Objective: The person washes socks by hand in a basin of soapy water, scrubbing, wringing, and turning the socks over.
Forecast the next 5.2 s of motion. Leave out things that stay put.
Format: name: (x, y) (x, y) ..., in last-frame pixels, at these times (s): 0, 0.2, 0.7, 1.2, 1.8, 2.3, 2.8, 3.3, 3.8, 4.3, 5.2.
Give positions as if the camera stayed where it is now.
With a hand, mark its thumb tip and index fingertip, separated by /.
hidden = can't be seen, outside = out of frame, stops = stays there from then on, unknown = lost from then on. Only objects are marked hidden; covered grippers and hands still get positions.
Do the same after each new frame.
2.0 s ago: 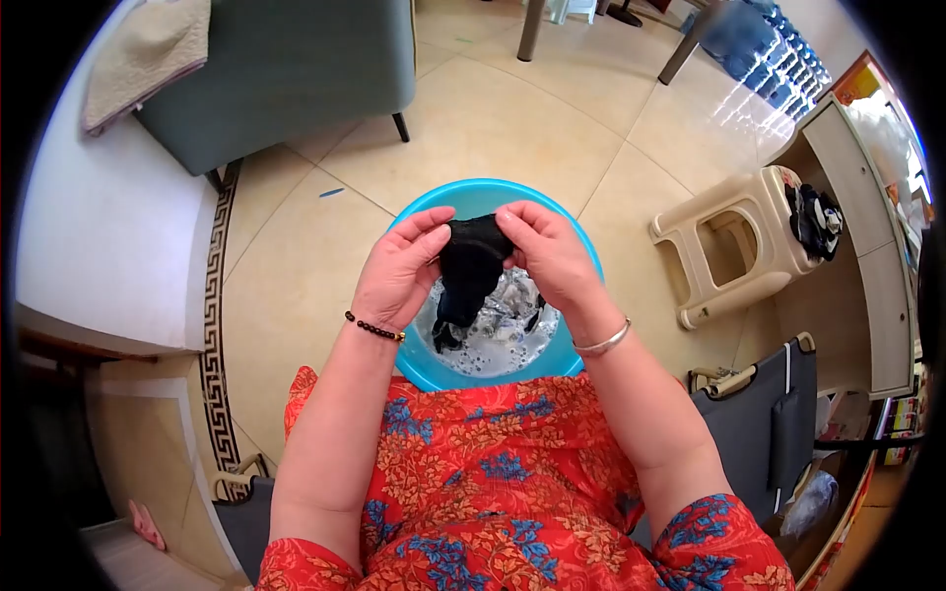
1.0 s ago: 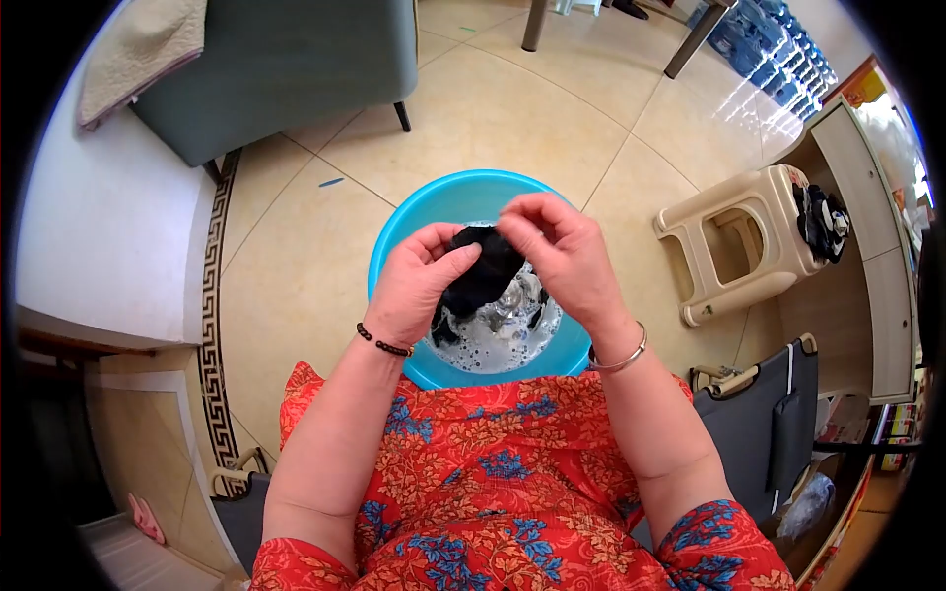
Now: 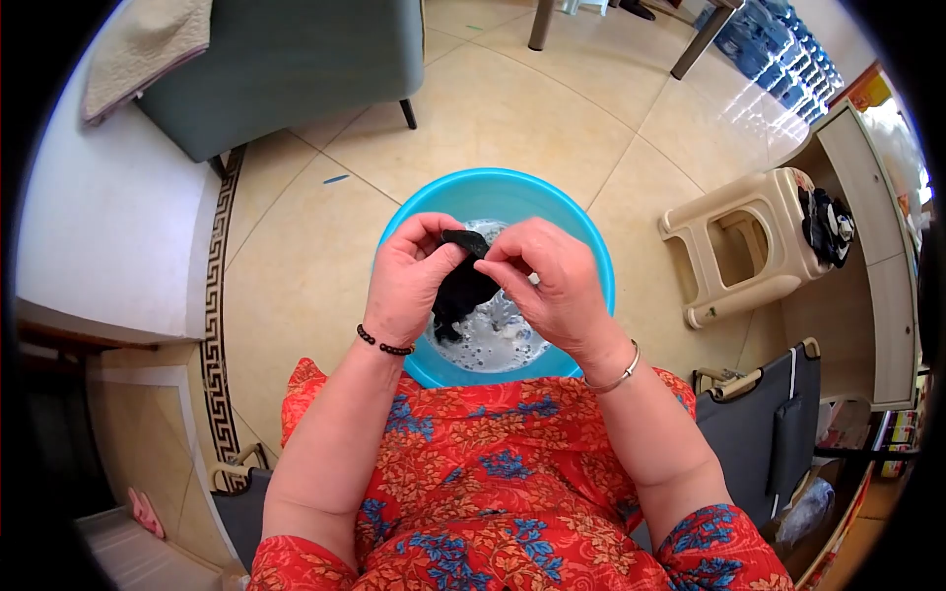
black sock: (463, 281) (457, 283) (467, 286) (473, 284) (487, 279) (484, 270) (482, 275) (482, 272) (487, 270) (477, 275) (477, 280)
left hand: (460, 244)/(458, 229) (460, 246)/(457, 229) (470, 253)/(463, 235) (475, 255)/(468, 238) (479, 255)/(473, 236) (479, 255)/(472, 238) (482, 262)/(481, 250) (465, 236)/(465, 209) (457, 222)/(488, 231) (465, 237)/(490, 235) (464, 235)/(492, 234)
right hand: (486, 265)/(501, 260) (483, 274)/(502, 269) (484, 256)/(488, 245) (495, 244)/(499, 234) (549, 204)/(538, 218) (512, 231)/(515, 242) (497, 252)/(503, 248) (508, 233)/(513, 232) (523, 218)/(508, 232) (516, 228)/(519, 224) (551, 202)/(536, 225)

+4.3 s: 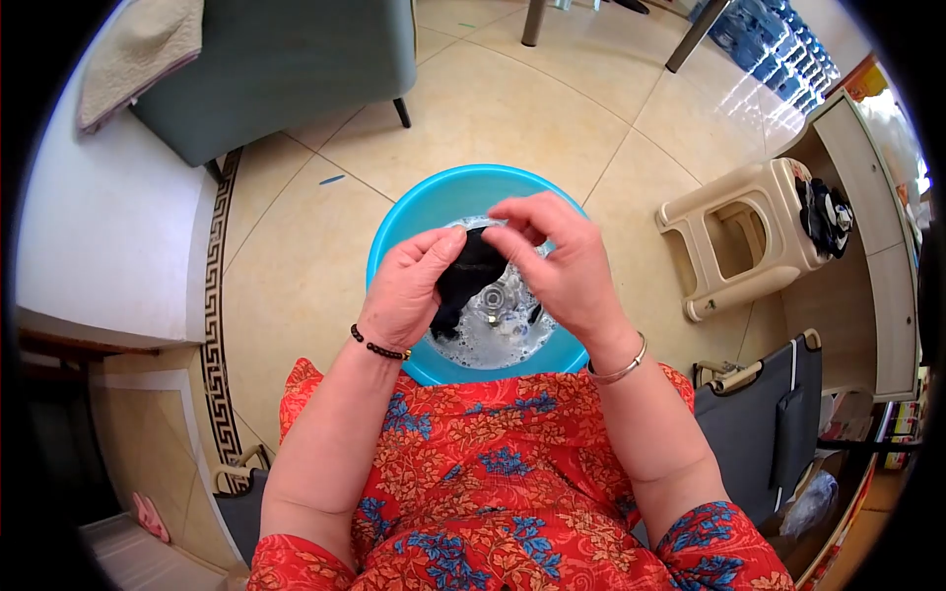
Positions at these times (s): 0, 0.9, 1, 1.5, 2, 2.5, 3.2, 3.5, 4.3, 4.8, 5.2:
black sock: (467, 270) (468, 276) (467, 275) (466, 268) (483, 270) (468, 275) (471, 281) (480, 287) (477, 275) (492, 267) (463, 268)
left hand: (455, 233)/(480, 231) (453, 231)/(481, 229) (452, 230)/(482, 229) (438, 224)/(465, 222) (470, 242)/(489, 233) (468, 245)/(483, 237) (468, 252)/(486, 236) (454, 243)/(474, 232) (440, 221)/(460, 224) (454, 234)/(461, 225) (444, 229)/(444, 216)
right hand: (505, 222)/(508, 218) (540, 196)/(526, 219) (532, 201)/(521, 226) (507, 219)/(507, 226) (513, 211)/(511, 222) (491, 236)/(494, 226) (507, 223)/(511, 225) (522, 214)/(519, 232) (531, 203)/(517, 226) (508, 221)/(502, 229) (475, 257)/(481, 247)

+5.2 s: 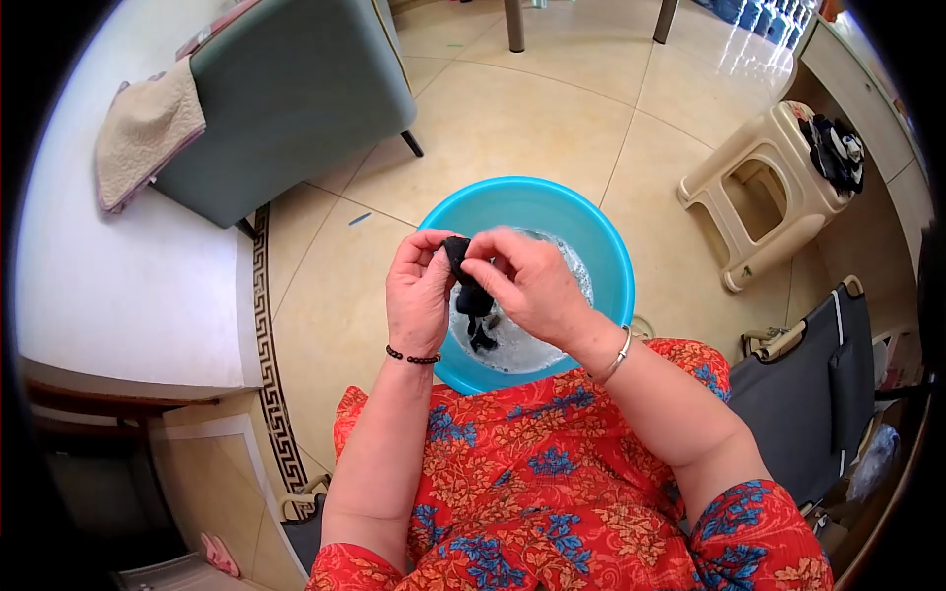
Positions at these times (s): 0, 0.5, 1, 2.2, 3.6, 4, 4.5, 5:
black sock: (467, 281) (486, 281) (483, 286) (483, 285) (508, 327) (503, 302) (497, 260) (483, 251)
left hand: (446, 249)/(444, 237) (466, 261)/(459, 249) (464, 257)/(458, 246) (455, 253)/(447, 244) (505, 273)/(494, 275) (497, 262)/(486, 266) (480, 221)/(493, 229) (459, 239)/(480, 252)
right hand: (471, 269)/(477, 260) (490, 243)/(485, 253) (487, 243)/(486, 251) (493, 231)/(492, 242) (517, 298)/(513, 275) (518, 273)/(515, 261) (518, 255)/(501, 272) (474, 244)/(479, 252)

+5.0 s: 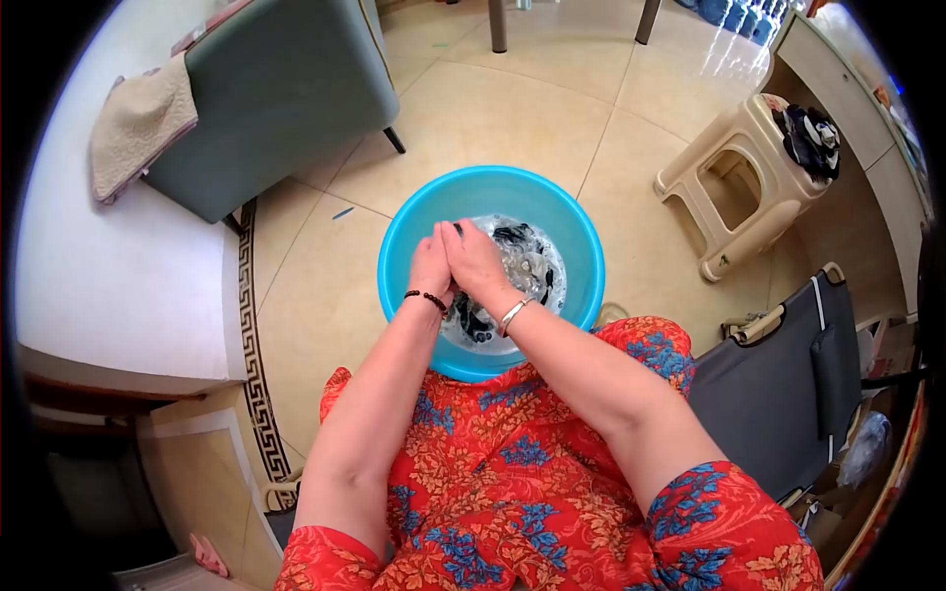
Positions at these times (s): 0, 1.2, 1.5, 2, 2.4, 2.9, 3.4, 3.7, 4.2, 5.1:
black sock: (457, 232) (452, 230) (455, 240) (439, 262) (449, 259) (456, 264) (452, 261) (452, 261) (451, 262) (456, 252)
left hand: (434, 221)/(455, 234) (431, 216)/(433, 196) (427, 209)/(444, 201) (432, 230)/(442, 220) (418, 222)/(434, 214) (442, 232)/(453, 221) (437, 231)/(451, 222) (430, 228)/(444, 225) (434, 230)/(446, 224) (437, 235)/(434, 220)
right hand: (447, 224)/(453, 233) (457, 225)/(457, 218) (470, 190)/(459, 209) (461, 214)/(463, 210) (463, 210)/(465, 206) (468, 212)/(470, 212) (490, 180)/(489, 206) (468, 210)/(472, 215) (483, 196)/(483, 213) (463, 208)/(470, 212)

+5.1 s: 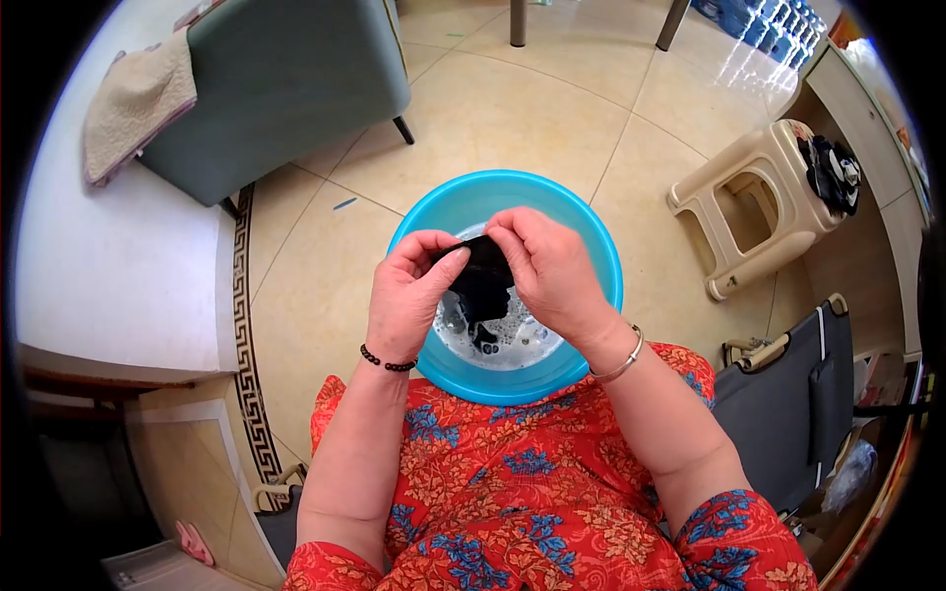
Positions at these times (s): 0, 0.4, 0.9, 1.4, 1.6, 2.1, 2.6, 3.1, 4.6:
black sock: (482, 278) (461, 295) (455, 274) (453, 273) (458, 272) (462, 272) (461, 274) (470, 276) (478, 286)
left hand: (461, 255)/(457, 237) (463, 256)/(465, 244) (472, 263)/(463, 255) (469, 261)/(461, 250) (474, 265)/(466, 254) (471, 265)/(469, 255) (476, 265)/(470, 256) (461, 246)/(462, 236) (469, 261)/(479, 245)
right hand: (496, 230)/(502, 234) (492, 231)/(496, 232) (486, 252)/(490, 250) (490, 243)/(491, 248) (494, 243)/(494, 249) (497, 247)/(498, 248) (497, 250)/(502, 251) (520, 223)/(527, 232) (498, 233)/(502, 231)

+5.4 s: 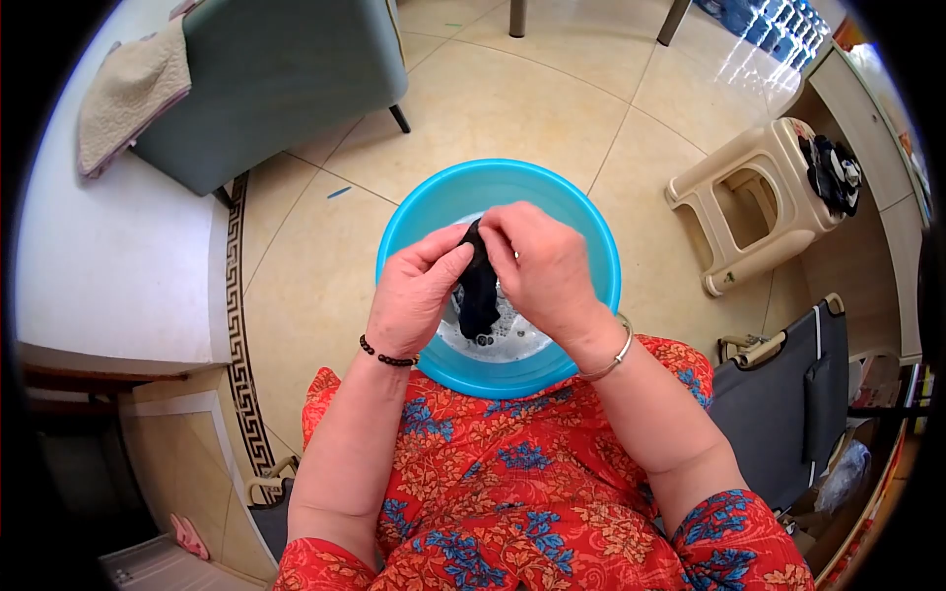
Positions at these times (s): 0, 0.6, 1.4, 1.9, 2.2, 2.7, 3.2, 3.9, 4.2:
black sock: (476, 282) (473, 281) (473, 268) (466, 274) (465, 275) (474, 278) (462, 273) (471, 275) (455, 274)
left hand: (465, 249)/(481, 226) (466, 251)/(484, 235) (444, 235)/(455, 220) (448, 236)/(456, 230) (439, 227)/(450, 224) (460, 234)/(471, 237) (451, 237)/(466, 226) (452, 239)/(472, 225) (441, 230)/(455, 225)
right hand: (489, 233)/(493, 223) (503, 215)/(503, 222) (494, 220)/(491, 230) (487, 226)/(486, 236) (480, 227)/(482, 237) (486, 221)/(486, 230) (493, 225)/(495, 215) (534, 186)/(520, 208) (502, 201)/(503, 226)

